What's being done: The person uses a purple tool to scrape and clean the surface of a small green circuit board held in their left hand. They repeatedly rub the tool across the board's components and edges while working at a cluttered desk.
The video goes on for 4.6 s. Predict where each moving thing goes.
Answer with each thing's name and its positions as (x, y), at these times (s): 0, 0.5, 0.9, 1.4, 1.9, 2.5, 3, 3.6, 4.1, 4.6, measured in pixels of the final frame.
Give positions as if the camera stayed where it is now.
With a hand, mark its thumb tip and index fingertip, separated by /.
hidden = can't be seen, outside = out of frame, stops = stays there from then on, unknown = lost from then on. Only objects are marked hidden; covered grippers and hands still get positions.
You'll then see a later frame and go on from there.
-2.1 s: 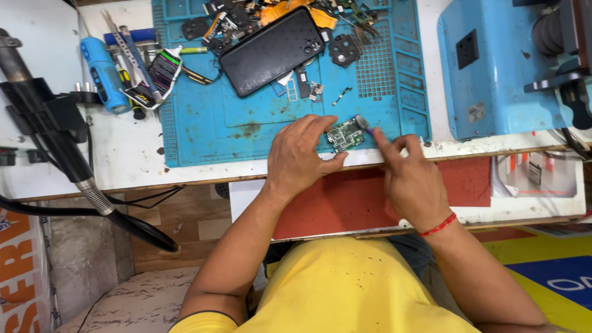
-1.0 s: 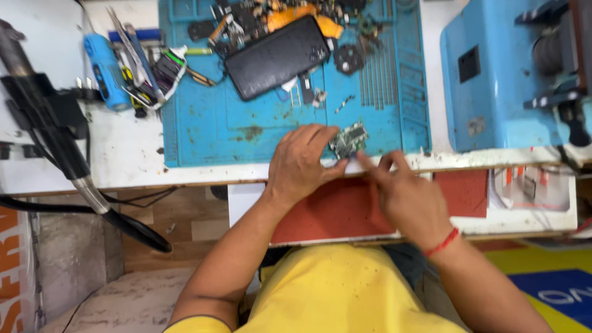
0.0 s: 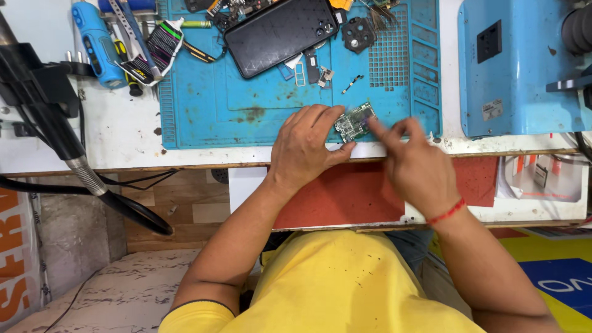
small green circuit board: (354, 122) (356, 120) (365, 113) (383, 106) (382, 110) (361, 122) (366, 124) (368, 117) (373, 115) (368, 122)
purple toothbrush: (373, 125) (357, 129) (371, 140) (394, 149) (396, 166) (378, 137) (398, 131) (388, 126) (396, 128) (394, 119)
left hand: (350, 146)/(341, 110) (350, 145)/(341, 110) (356, 147)/(346, 109) (370, 137)/(351, 100) (380, 129)/(361, 105) (355, 145)/(344, 117) (363, 144)/(351, 117) (362, 137)/(351, 104) (370, 136)/(362, 101) (363, 141)/(355, 102)
right hand: (385, 158)/(363, 130) (377, 155)/(355, 128) (390, 165)/(368, 135) (404, 171)/(395, 143) (396, 174)/(399, 157) (391, 167)/(373, 134) (396, 167)/(389, 132) (392, 153)/(384, 121) (404, 155)/(395, 127) (398, 152)/(384, 120)

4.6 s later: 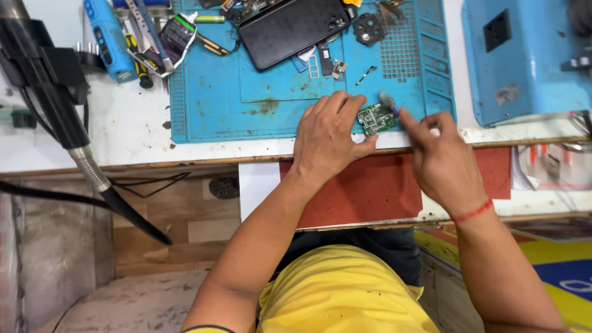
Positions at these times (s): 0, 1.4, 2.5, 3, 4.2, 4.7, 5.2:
purple toothbrush: (401, 116) (404, 134) (390, 151) (368, 155) (392, 131) (395, 127) (400, 124)
left hand: (372, 139)/(363, 99) (362, 145)/(358, 111) (359, 147)/(356, 112) (357, 152)/(355, 114) (362, 146)/(358, 111) (365, 147)/(360, 111) (366, 146)/(362, 106)
right hand: (407, 148)/(393, 117) (411, 175)/(393, 141) (404, 174)/(390, 138) (402, 173)/(377, 142) (409, 165)/(387, 133) (409, 160)/(389, 128) (407, 150)/(391, 122)

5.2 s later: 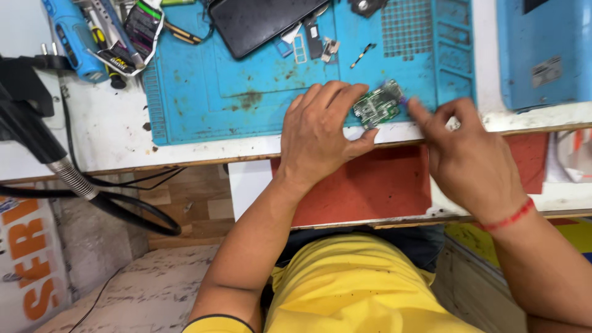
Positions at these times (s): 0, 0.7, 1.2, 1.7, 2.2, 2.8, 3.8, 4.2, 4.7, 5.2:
purple toothbrush: (412, 105) (404, 114) (405, 103) (415, 91) (414, 96) (399, 128) (390, 120) (405, 110) (404, 109) (400, 108)
left hand: (372, 133)/(365, 88) (370, 136)/(362, 97) (372, 129)/(362, 89) (377, 128)/(359, 94) (375, 126)/(359, 93) (370, 136)/(355, 105) (369, 129)/(356, 98) (364, 132)/(354, 100) (363, 132)/(352, 99) (365, 135)/(353, 105)
right hand: (419, 136)/(401, 103) (427, 150)/(404, 113) (425, 141)/(405, 103) (424, 125)/(409, 89) (422, 133)/(406, 95) (422, 165)/(398, 127) (413, 153)/(389, 113) (416, 141)/(403, 108) (414, 142)/(400, 105) (415, 147)/(397, 107)

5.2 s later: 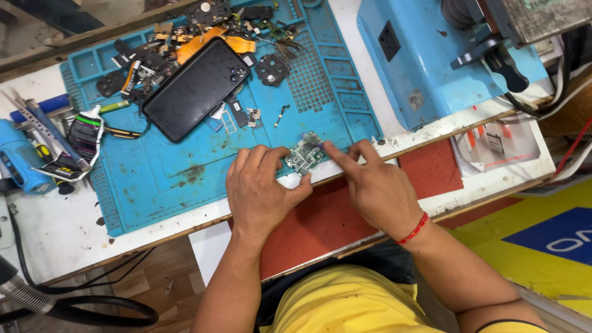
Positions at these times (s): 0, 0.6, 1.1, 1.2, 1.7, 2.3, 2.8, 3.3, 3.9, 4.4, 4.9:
small green circuit board: (304, 154) (303, 149) (301, 148) (300, 147) (303, 147) (303, 148) (302, 149) (303, 151) (296, 147) (290, 151) (296, 149)
purple toothbrush: (327, 148) (323, 148) (320, 144) (313, 159) (314, 168) (331, 147) (330, 149) (330, 142) (279, 178) (258, 202) (269, 173)
left hand: (306, 177)/(287, 155) (305, 171)/(285, 148) (303, 169)/(282, 150) (303, 169)/(281, 151) (304, 169)/(282, 154) (306, 170)/(284, 154) (304, 170)/(283, 153) (306, 170)/(286, 151) (286, 190)/(299, 190) (261, 227)/(255, 203) (270, 209)/(276, 178)
right hand: (351, 177)/(325, 148) (343, 172)/(320, 146) (345, 166)/(317, 141) (339, 174)/(312, 148) (340, 182)/(312, 158) (351, 170)/(330, 147) (347, 175)/(326, 149) (354, 167)/(329, 141) (320, 192)/(311, 162) (307, 166)/(285, 137) (321, 155)/(301, 129)

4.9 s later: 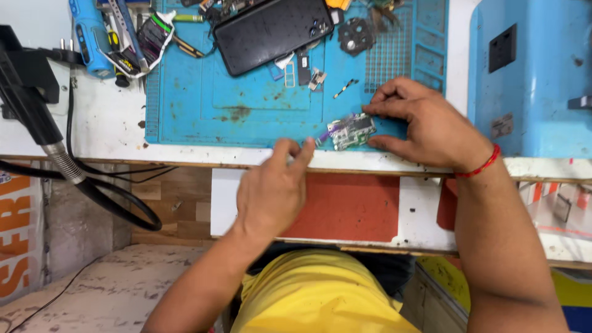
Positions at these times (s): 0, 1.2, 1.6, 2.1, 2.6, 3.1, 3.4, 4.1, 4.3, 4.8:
purple toothbrush: (314, 143) (312, 138) (314, 149) (310, 141) (307, 146) (314, 144) (335, 152) (342, 155) (337, 152) (332, 148)
right hand: (374, 146)/(366, 112) (367, 134)/(363, 109) (370, 132)/(366, 106) (368, 147)/(361, 114) (373, 134)/(366, 110) (377, 133)/(369, 108) (376, 132)/(366, 109) (377, 135)/(370, 111) stops

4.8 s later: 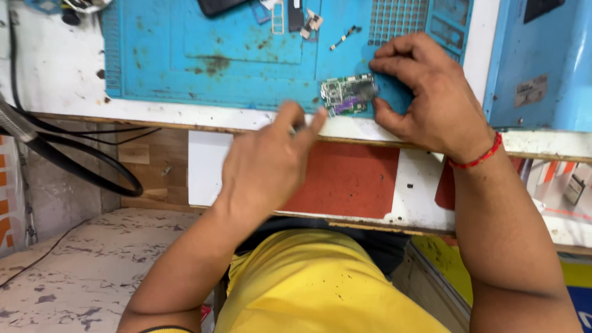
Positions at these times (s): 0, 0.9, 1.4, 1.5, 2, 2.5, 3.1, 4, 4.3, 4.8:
purple toothbrush: (327, 112) (329, 90) (287, 130) (288, 118) (307, 127) (294, 104) (319, 119) (309, 116) (298, 98) (429, 149)
left hand: (298, 133)/(324, 108) (303, 100)/(329, 88) (267, 138)/(293, 115) (271, 138)/(294, 113) (288, 153)/(298, 126) (287, 138)/(300, 109) (290, 143)/(305, 117) (283, 138)/(297, 110) (283, 124)/(289, 96) (382, 175)/(389, 155)
right hand: (378, 104)/(376, 65) (375, 100)/(372, 69) (372, 105)/(364, 80) (376, 103)/(365, 78) (358, 116)/(359, 71) (373, 108)/(362, 70) (379, 104)/(368, 68) (369, 111)/(357, 73) (368, 112)/(358, 72) (408, 153)/(403, 134)

